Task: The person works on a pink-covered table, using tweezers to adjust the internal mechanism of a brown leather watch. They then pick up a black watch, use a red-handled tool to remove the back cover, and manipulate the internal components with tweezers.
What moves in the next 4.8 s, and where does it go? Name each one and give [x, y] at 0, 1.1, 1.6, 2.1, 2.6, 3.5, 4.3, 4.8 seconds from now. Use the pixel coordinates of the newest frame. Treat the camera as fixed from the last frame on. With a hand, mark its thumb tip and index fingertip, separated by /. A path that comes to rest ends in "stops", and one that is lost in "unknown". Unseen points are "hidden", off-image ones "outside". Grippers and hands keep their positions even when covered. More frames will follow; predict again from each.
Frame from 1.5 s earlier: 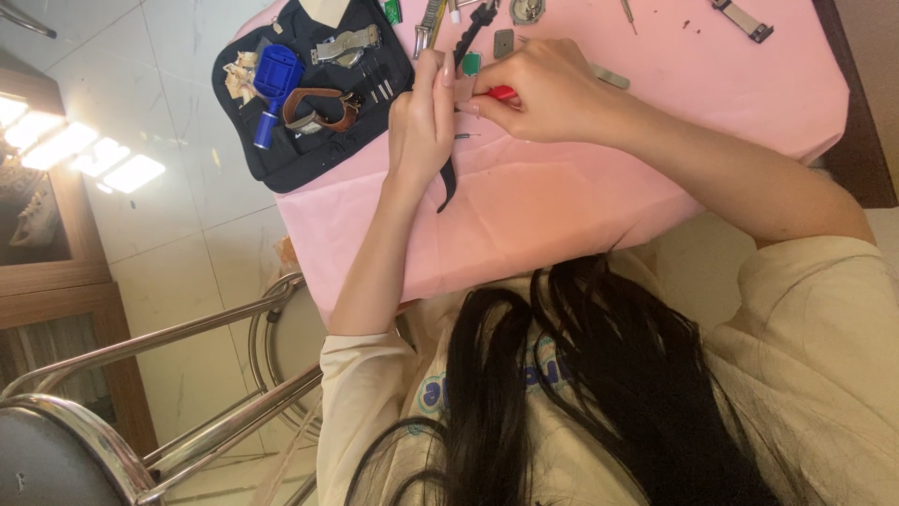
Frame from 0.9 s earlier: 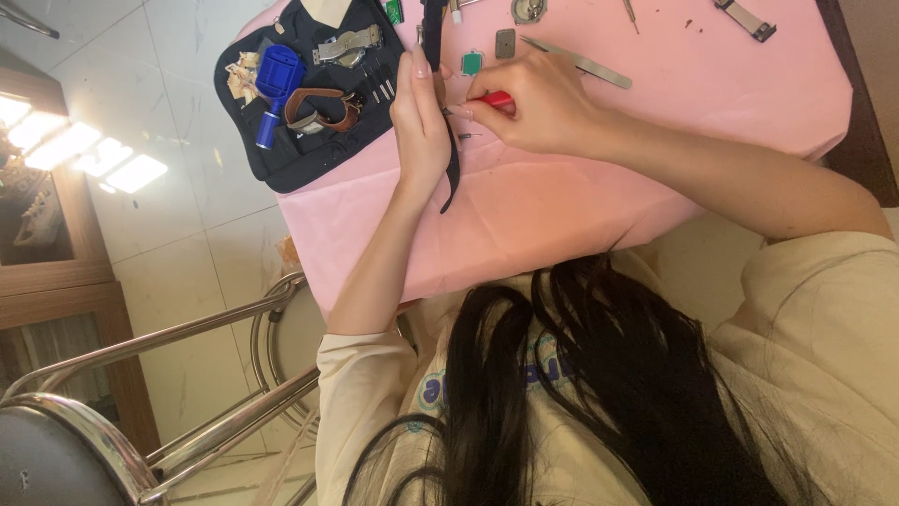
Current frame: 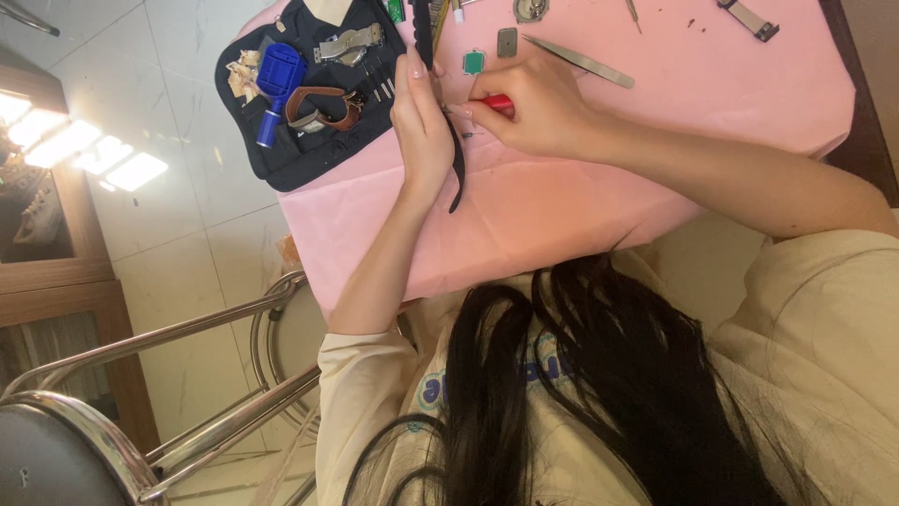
left hand: [410, 70]/[436, 65] [411, 61]/[448, 74] [403, 58]/[416, 18] [399, 56]/[413, 43] [396, 58]/[442, 74] [434, 75]/[446, 75] [450, 80]/[455, 77] [397, 57]/[435, 64]

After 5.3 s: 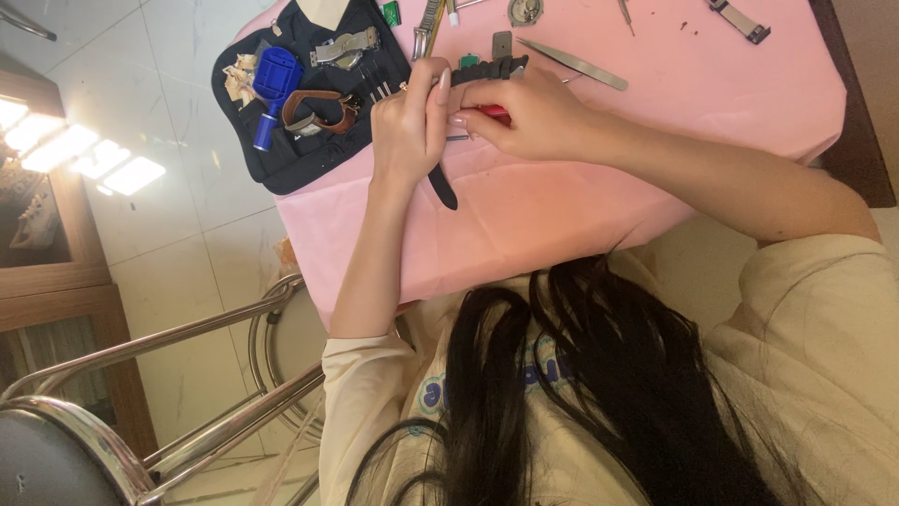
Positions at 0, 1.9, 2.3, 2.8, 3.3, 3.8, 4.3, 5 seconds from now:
black strap wristwatch: [444, 98] [337, 126] [346, 121] [346, 119] [273, 100] [271, 117] [269, 129] [273, 132]
red-handled case knife: [487, 111] hidden hidden [434, 56] outside [334, 136] [330, 152] [326, 155]
left hand: [435, 81]/[445, 79] [294, 109]/[350, 102] [302, 101]/[359, 101] [293, 103]/[350, 80] [130, 28]/[251, 102] [125, 53]/[284, 40] [132, 99]/[275, 62] [137, 94]/[243, 54]

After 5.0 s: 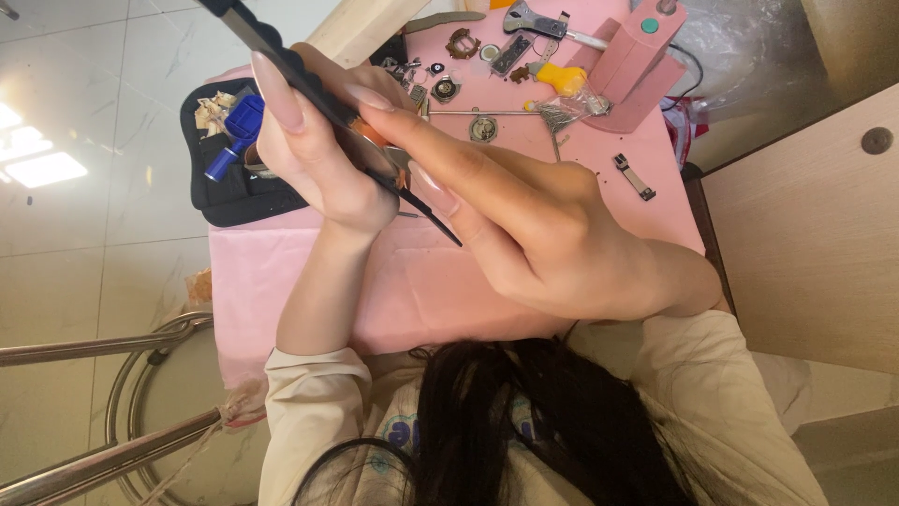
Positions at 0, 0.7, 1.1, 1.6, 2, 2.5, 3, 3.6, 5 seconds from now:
black strap wristwatch: [368, 150] [370, 131] [368, 112] [362, 127] [343, 105] [351, 106] [377, 108] [358, 96] [376, 101]
red-handled case knife: [424, 174] [417, 151] [413, 138] [416, 146] [411, 141] [417, 146] [432, 145] [457, 157] [509, 111]
left hand: [289, 95]/[363, 93] [326, 94]/[274, 48] [299, 64]/[351, 88] [297, 79]/[339, 35] [267, 39]/[370, 76] [273, 40]/[349, 87] [315, 72]/[341, 39] [285, 60]/[319, 32] [284, 51]/[343, 55]
right hand: [465, 167]/[401, 120] [442, 134]/[388, 89] [450, 119]/[383, 65] [442, 134]/[388, 87] [436, 136]/[378, 76] [438, 149]/[383, 73] [446, 150]/[386, 69] [417, 140]/[381, 116] [420, 153]/[454, 125]

